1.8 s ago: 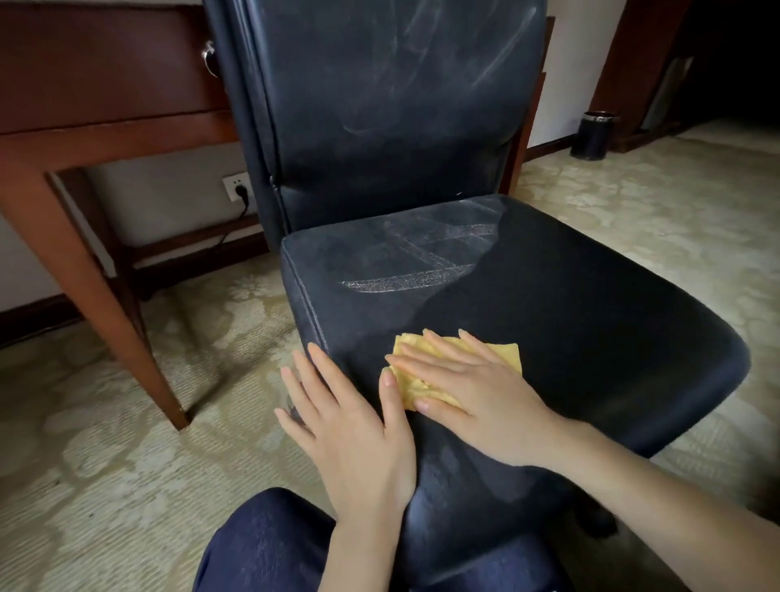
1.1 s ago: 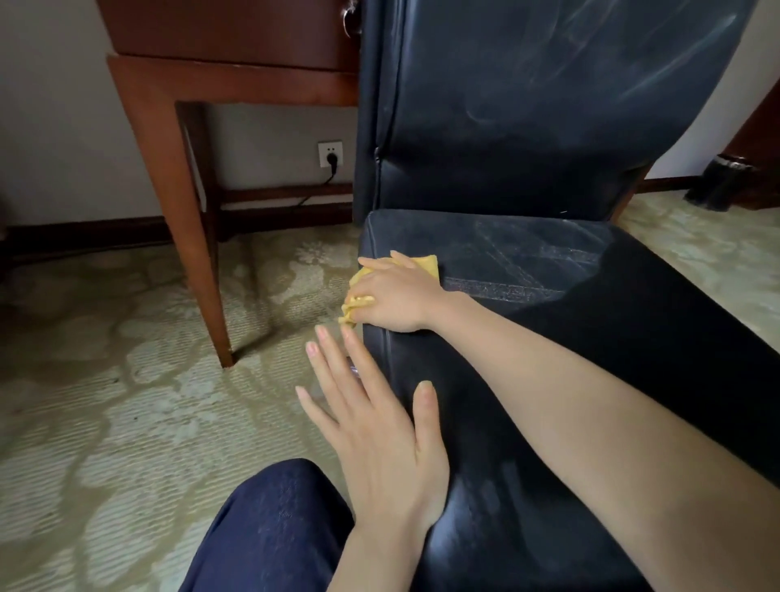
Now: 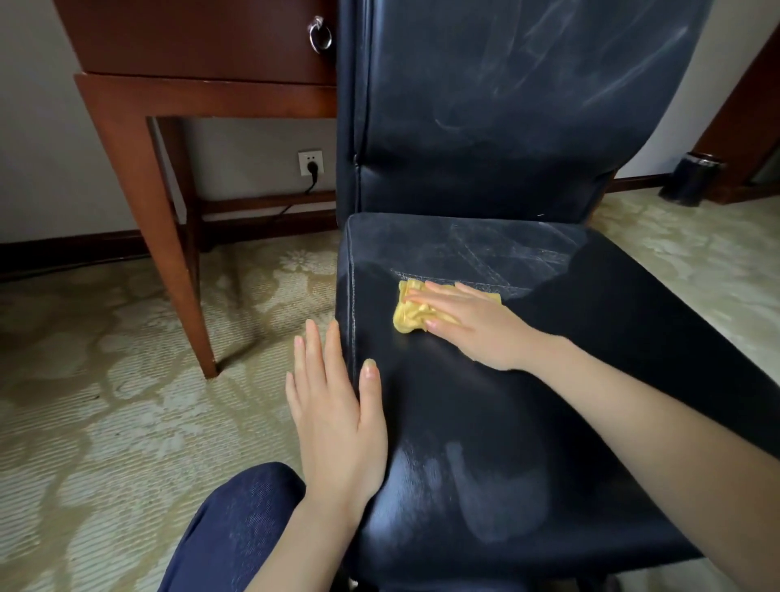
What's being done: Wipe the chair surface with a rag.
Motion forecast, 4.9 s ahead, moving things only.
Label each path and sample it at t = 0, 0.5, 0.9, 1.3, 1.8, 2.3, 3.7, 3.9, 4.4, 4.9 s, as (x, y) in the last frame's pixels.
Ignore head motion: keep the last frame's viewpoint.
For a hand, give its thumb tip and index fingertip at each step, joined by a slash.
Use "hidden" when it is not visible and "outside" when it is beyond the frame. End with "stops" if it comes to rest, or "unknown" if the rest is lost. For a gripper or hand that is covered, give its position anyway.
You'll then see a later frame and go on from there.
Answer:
yellow rag: (433, 305) (418, 272) (442, 390) (484, 500) (523, 315) (505, 271) (511, 276) (498, 277) (463, 359) (595, 470)
black leather office chair: (500, 275) (499, 272) (500, 292) (498, 292) (490, 276) (481, 278) (433, 280) (429, 295) (444, 282) (455, 286)
left hand: (364, 367)/(328, 314) (370, 361)/(363, 312) (355, 360)/(365, 314) (360, 363)/(362, 320) (405, 325)/(388, 281) (405, 321)/(380, 272) (531, 474)/(505, 398) (383, 337)/(355, 303) (364, 338)/(349, 300) (363, 336)/(349, 295)
right hand: (426, 318)/(404, 295) (398, 277)/(386, 256) (414, 414)/(393, 372) (471, 540)/(435, 479) (505, 315)/(492, 295) (485, 266)/(480, 249) (488, 271)/(483, 255) (472, 267)/(468, 252) (433, 374)/(412, 332) (572, 498)/(540, 440)

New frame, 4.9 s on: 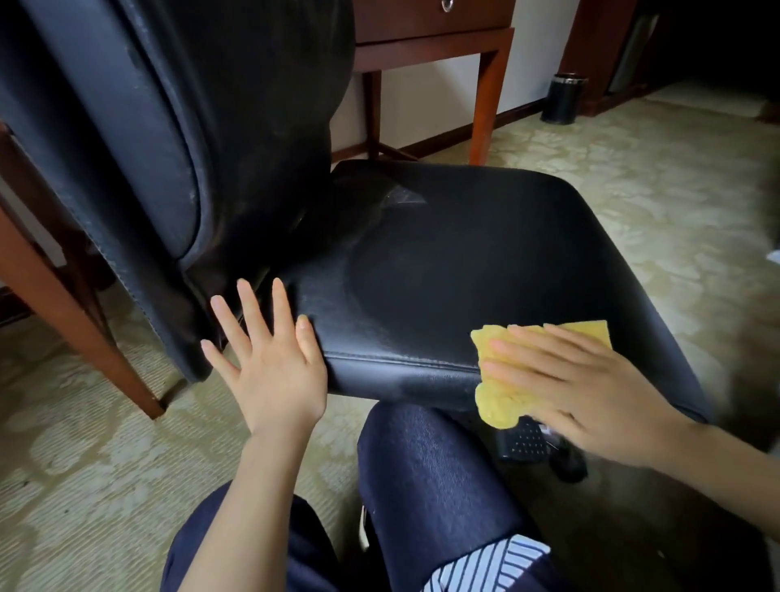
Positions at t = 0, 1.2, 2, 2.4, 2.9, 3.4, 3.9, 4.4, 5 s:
yellow rag: (530, 366) (434, 366) (494, 326) (377, 250) (346, 250) (387, 347) (335, 242) (295, 262) (367, 343)
black leather office chair: (372, 244) (377, 251) (365, 250) (355, 250) stops
left hand: (296, 318)/(270, 282) (289, 319)/(267, 283) (291, 320)/(265, 288) (292, 317)/(265, 285) (288, 314)/(257, 279) (287, 317)/(242, 280) (295, 386)/(266, 344) (296, 399)/(269, 347) (284, 404)/(250, 350)
right hand: (518, 396)/(482, 358) (425, 401)/(389, 367) (484, 343)/(449, 311) (356, 258)/(341, 246) (326, 263)/(305, 250) (381, 372)/(351, 358) (321, 250)/(298, 245) (260, 270)/(250, 259) (356, 383)/(326, 361)

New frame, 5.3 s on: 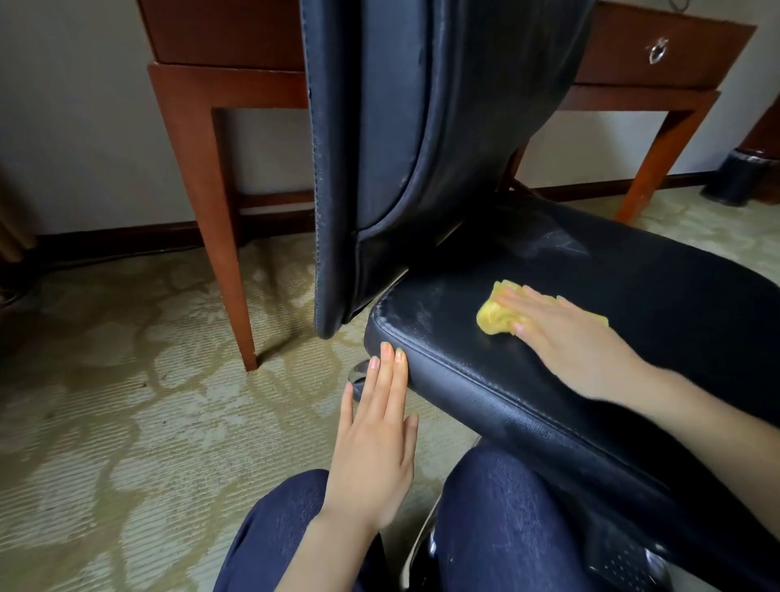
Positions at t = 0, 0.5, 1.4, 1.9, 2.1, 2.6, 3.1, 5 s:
yellow rag: (526, 311) (444, 271) (490, 369) (625, 464) (675, 457) (497, 300) (507, 386) hidden
black leather office chair: (518, 275) (505, 274) (547, 294) (539, 296) (542, 298) (528, 295) (534, 296) (554, 290)
left hand: (408, 411)/(396, 351) (400, 403)/(391, 341) (440, 396)/(438, 340) (438, 416)/(437, 371) (437, 413)/(439, 371) (384, 376)/(417, 330) (440, 367)/(427, 311) (529, 399)/(520, 347)
right hand: (514, 319)/(487, 289) (405, 265)/(401, 268) (450, 399)/(426, 381) (619, 477)/(566, 458) (658, 460)/(614, 424) (463, 291)/(446, 282) (498, 425)/(454, 397) unknown

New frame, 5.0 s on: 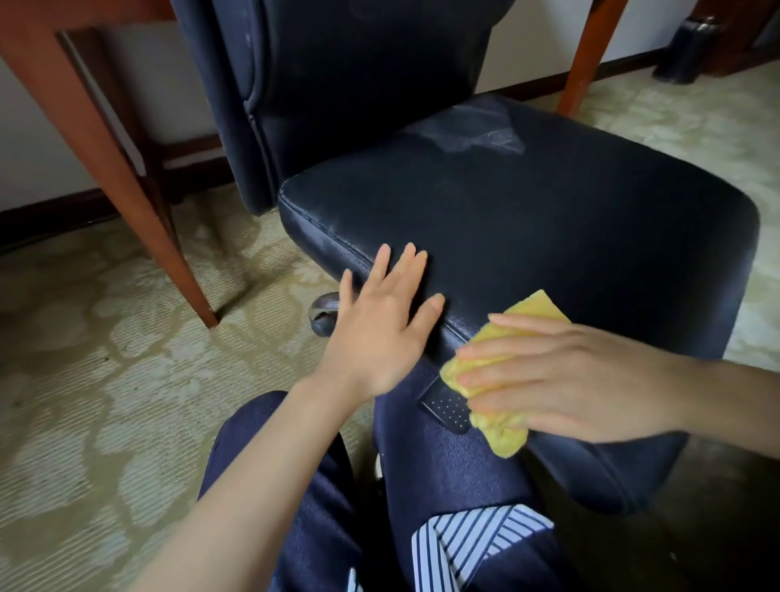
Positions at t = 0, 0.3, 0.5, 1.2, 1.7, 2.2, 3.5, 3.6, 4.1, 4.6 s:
yellow rag: hidden (463, 301) (468, 239) (619, 210) (570, 303) (701, 364) (666, 254) (651, 273) (678, 305) (637, 203)
black leather office chair: (445, 183) (449, 182) (447, 182) (484, 172) (506, 157) (527, 173) (547, 184) (570, 179) (593, 190) (578, 195)
left hand: (432, 292)/(426, 246) (415, 282)/(423, 247) (411, 271)/(415, 244) (422, 241)/(410, 209) (511, 285)/(502, 236) (524, 327)/(475, 251) (420, 249)/(380, 189) (480, 257)/(441, 194) (534, 307)/(494, 269) (515, 300)/(473, 264)

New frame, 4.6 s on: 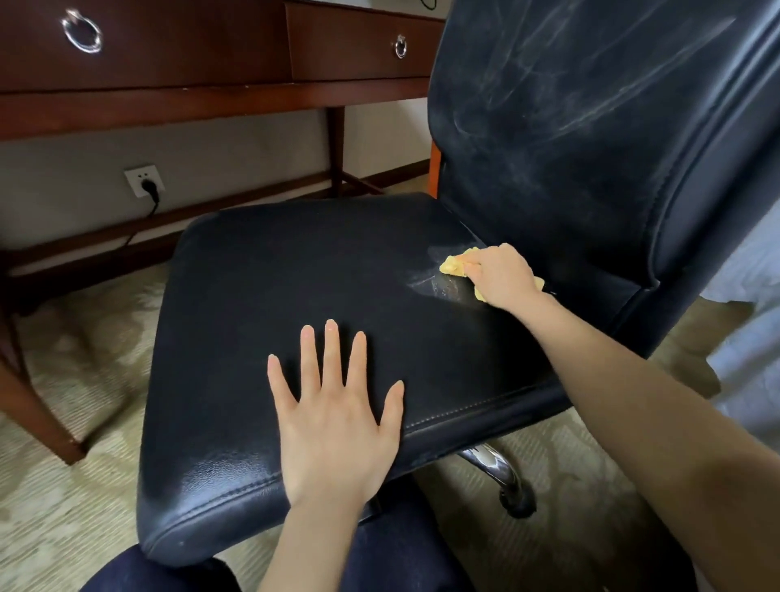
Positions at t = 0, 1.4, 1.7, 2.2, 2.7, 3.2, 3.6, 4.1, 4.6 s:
yellow rag: (485, 272) (419, 270) (422, 281) (513, 375) (520, 343) (481, 261) (470, 247) (499, 337) (493, 387)
black leather office chair: (427, 281) (422, 288) (429, 288) (450, 279) (449, 281) (437, 281) (433, 277) (452, 282) (458, 286)
left hand: (391, 384)/(352, 351) (360, 376)/(331, 314) (349, 375)/(322, 316) (339, 358)/(323, 304) (419, 348)/(398, 306) (419, 363)/(389, 346) (422, 359)/(395, 344) (417, 358)/(393, 324) (406, 357)/(386, 322)
right hand: (469, 260)/(470, 259) (407, 272)/(391, 259) (412, 283)/(391, 266) (496, 389)/(467, 339) (502, 338)/(498, 307) (460, 265)/(475, 243) (446, 250)/(464, 235) (460, 360)/(478, 312) (464, 375)/(482, 337)

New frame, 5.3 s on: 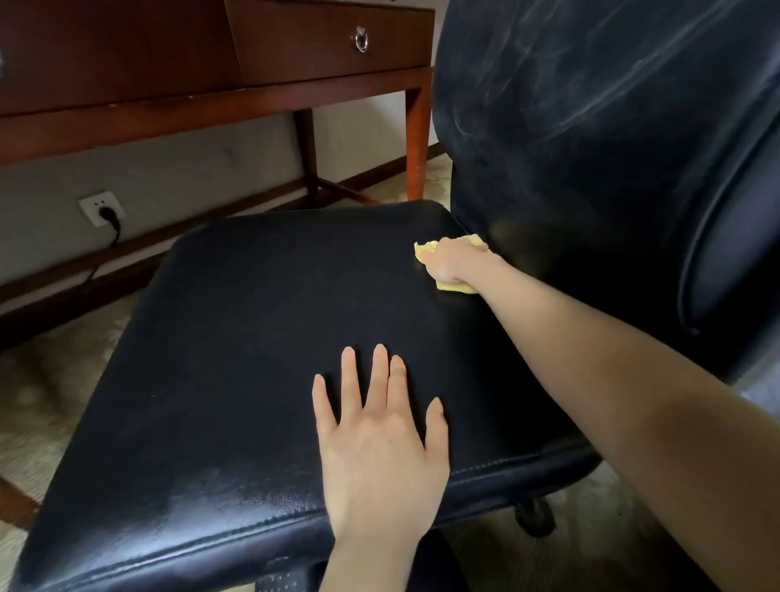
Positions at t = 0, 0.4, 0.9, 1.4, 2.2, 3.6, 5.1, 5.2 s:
yellow rag: (453, 261) (443, 241) (507, 324) (520, 423) (188, 435) (427, 449) (551, 443) (564, 441)
black leather office chair: (427, 299) (417, 291) (434, 299) (444, 302) (450, 313) (444, 324) (443, 313) (442, 312)
left hand: (427, 404)/(389, 379) (431, 401)/(392, 376) (431, 399)/(394, 377) (418, 397)/(396, 365) (53, 513)/(81, 446) outside/(98, 538) outside/(72, 524) outside/(73, 524)
right hand: (437, 262)/(447, 248) (419, 242)/(421, 239) (479, 333)/(474, 299) (478, 422)/(474, 408) (79, 500)/(71, 448) (361, 453)/(354, 410) (584, 443)/(522, 465) (603, 446)/(536, 481)

